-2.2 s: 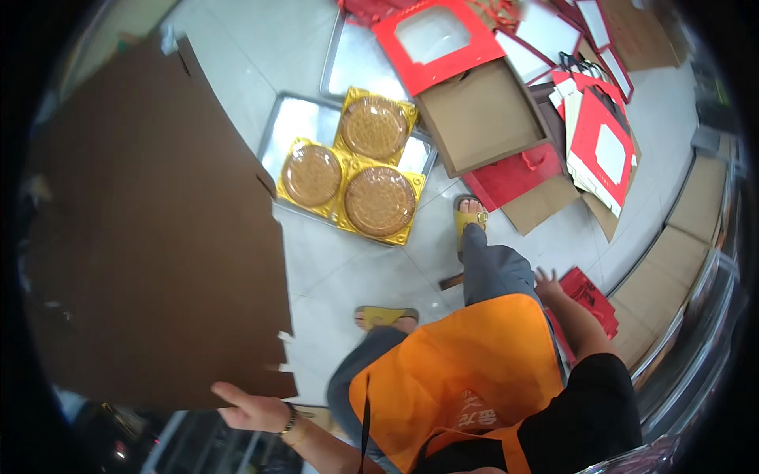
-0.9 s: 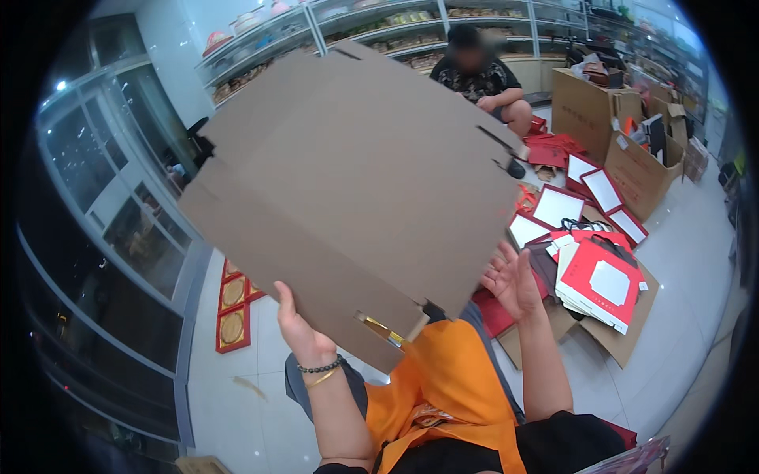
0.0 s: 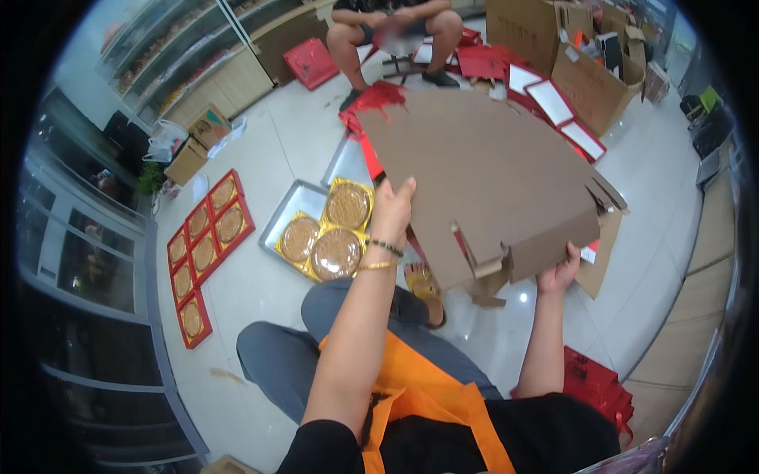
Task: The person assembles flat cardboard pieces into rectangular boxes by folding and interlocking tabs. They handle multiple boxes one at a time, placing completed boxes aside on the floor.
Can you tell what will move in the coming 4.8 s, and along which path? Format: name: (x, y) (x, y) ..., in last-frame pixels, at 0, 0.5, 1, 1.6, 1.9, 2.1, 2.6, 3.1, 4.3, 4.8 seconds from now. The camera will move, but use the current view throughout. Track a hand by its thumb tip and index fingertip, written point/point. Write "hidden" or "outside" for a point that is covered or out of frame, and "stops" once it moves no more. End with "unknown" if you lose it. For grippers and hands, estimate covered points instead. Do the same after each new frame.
brown cardboard box blank (first): (480, 184) (475, 138) (496, 217) (501, 224) (496, 217) (494, 217) (438, 240) (315, 272) (211, 273) (174, 294)
left hand: (411, 175)/(411, 169) (472, 173)/(473, 141) (472, 277)/(480, 265) (443, 240)/(429, 223) (423, 215)/(422, 220) (412, 213)/(421, 214) (303, 287)/(315, 277) (336, 368)/(242, 312) (188, 369)/(186, 354) (156, 376)/(150, 351)
right hand: (571, 245)/(564, 224) (586, 231)/(568, 212) (513, 270)/(507, 265) (510, 292)/(504, 293) (509, 294)/(498, 301) (514, 289)/(496, 290) (504, 319)/(494, 295) (354, 343)/(337, 324) (367, 247)/(356, 215) (277, 250)/(289, 209)

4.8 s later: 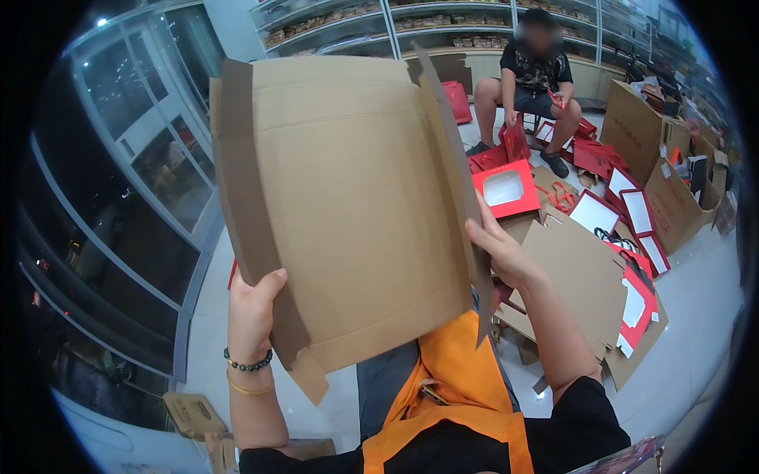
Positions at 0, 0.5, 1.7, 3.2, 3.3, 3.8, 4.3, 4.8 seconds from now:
brown cardboard box blank (first): (356, 213) (393, 246) (406, 302) (413, 301) (415, 297) (415, 290) (414, 289) (410, 271)
left hand: (282, 273)/(284, 250) (311, 265)/(319, 252) (355, 290)/(337, 270) (332, 343)/(331, 330) (341, 339)/(337, 327) (349, 354)/(361, 344) (353, 355)/(363, 345) (359, 331)/(338, 315)
right hand: (470, 218)/(466, 202) (474, 224)/(473, 197) (479, 274)/(472, 256) (521, 328)/(514, 320) (512, 327)/(513, 317) (482, 340)/(462, 333) (504, 347)/(483, 339) (479, 319)/(489, 294)

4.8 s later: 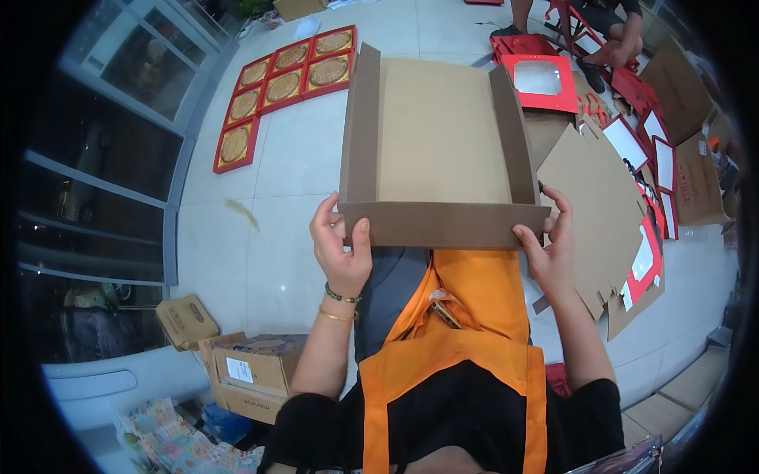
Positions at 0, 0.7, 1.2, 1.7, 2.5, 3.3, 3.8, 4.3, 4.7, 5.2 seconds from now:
brown cardboard box blank (first): (441, 148) (438, 148) (438, 159) (418, 168) (460, 143) (447, 171) (440, 165) (441, 160) (432, 146) (422, 150)
left hand: (365, 222)/(338, 200) (365, 222)/(344, 180) (319, 214)/(327, 205) (330, 217)/(321, 198) (366, 252)/(379, 213) (396, 237)/(400, 231) (390, 240)/(398, 237) (376, 255)/(408, 234) (392, 256)/(406, 232) (376, 214)/(356, 203)
right hand: (518, 228)/(534, 199) (495, 256)/(505, 240) (478, 276)/(481, 258) (419, 278)/(421, 212) (542, 103)/(547, 96) (535, 263)/(521, 240) (542, 236)/(533, 221) (535, 215)/(525, 202) (542, 220)/(527, 198) (528, 203)/(527, 187)

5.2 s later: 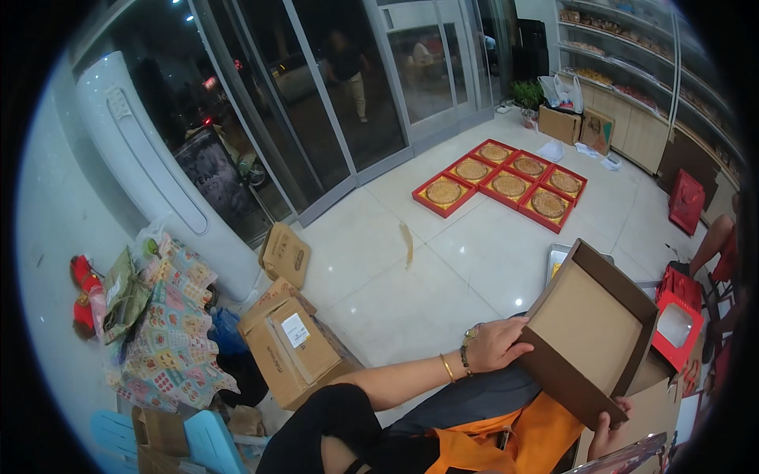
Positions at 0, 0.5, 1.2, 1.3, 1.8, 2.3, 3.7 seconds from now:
brown cardboard box blank (first): (587, 329) (594, 326) (594, 330) (595, 328) (591, 336) (584, 325) (577, 304)
left hand: (531, 346)/(527, 328) (540, 334)/(542, 317) (510, 368)/(514, 350) (521, 370)/(521, 345) (528, 327)/(517, 291) (497, 326)/(500, 311) (455, 284)/(468, 280)
right hand: (608, 412)/(615, 401) (609, 397)/(611, 396) (577, 424)/(592, 411) (576, 422)/(592, 408) (550, 423)/(568, 409) (525, 423)/(542, 407) (525, 406)/(532, 389)

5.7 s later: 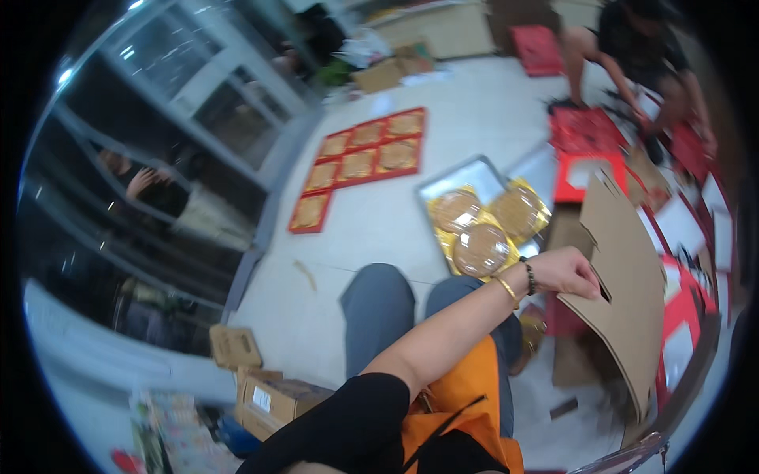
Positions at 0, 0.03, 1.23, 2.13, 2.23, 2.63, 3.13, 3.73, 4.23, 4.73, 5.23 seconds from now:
brown cardboard box blank (second): (623, 284) (611, 276) (479, 307) (439, 297) (442, 300) (435, 298) (410, 286) (388, 309) (383, 277) (383, 301) (399, 292)
left hand: (593, 297)/(591, 295) (584, 290)/(581, 287) (374, 293)/(356, 275) (341, 270)/(375, 275) (372, 287)/(381, 271) (374, 301)/(370, 262) (287, 261)/(323, 265) (269, 281)/(304, 273) (315, 314)/(325, 302) (303, 273)/(312, 263) (375, 279)/(335, 256)
right hand: (665, 422)/(660, 415) (665, 417)/(659, 410) (610, 324)/(627, 314) (597, 306)/(615, 290) (577, 306)/(598, 284) (526, 304)/(553, 280) (564, 288)/(555, 284) (550, 297)/(551, 275) (534, 353)/(505, 326) (553, 290)/(545, 289) (479, 291)/(505, 253)

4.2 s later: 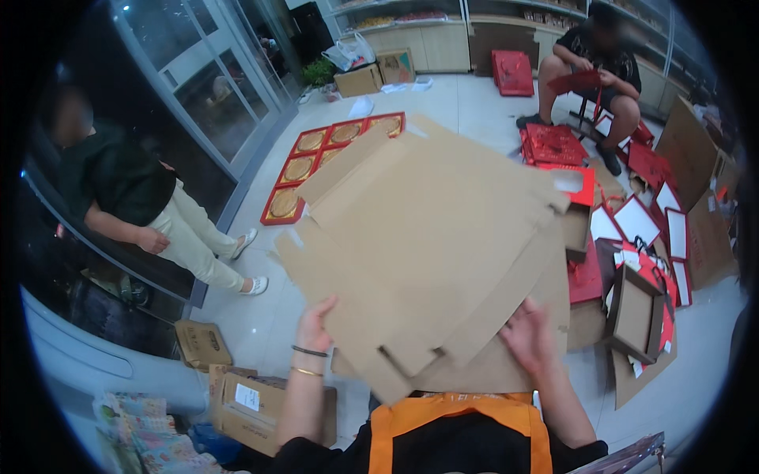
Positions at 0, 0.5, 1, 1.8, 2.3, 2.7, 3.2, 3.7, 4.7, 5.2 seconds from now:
brown cardboard box blank (second): (421, 249) (416, 274) (439, 260) (431, 270) (427, 266) (435, 255) (439, 243) (433, 244) (436, 219) (437, 212)
left hand: (333, 299)/(338, 289) (320, 257)/(323, 249) (400, 258)/(352, 241) (379, 273)/(379, 260) (364, 347)/(369, 324) (352, 295)/(351, 280) (390, 304)/(409, 287) (369, 325)/(405, 293) (392, 276)/(377, 255) (416, 296)/(399, 287)
right hand: (549, 297)/(518, 286) (548, 257)/(537, 262) (505, 252)/(513, 229) (501, 275)/(488, 258) (547, 316)/(527, 302) (542, 271)/(535, 254) (514, 285)/(496, 271) (533, 305)/(514, 296) (518, 263)/(531, 233) (493, 287)/(510, 270)

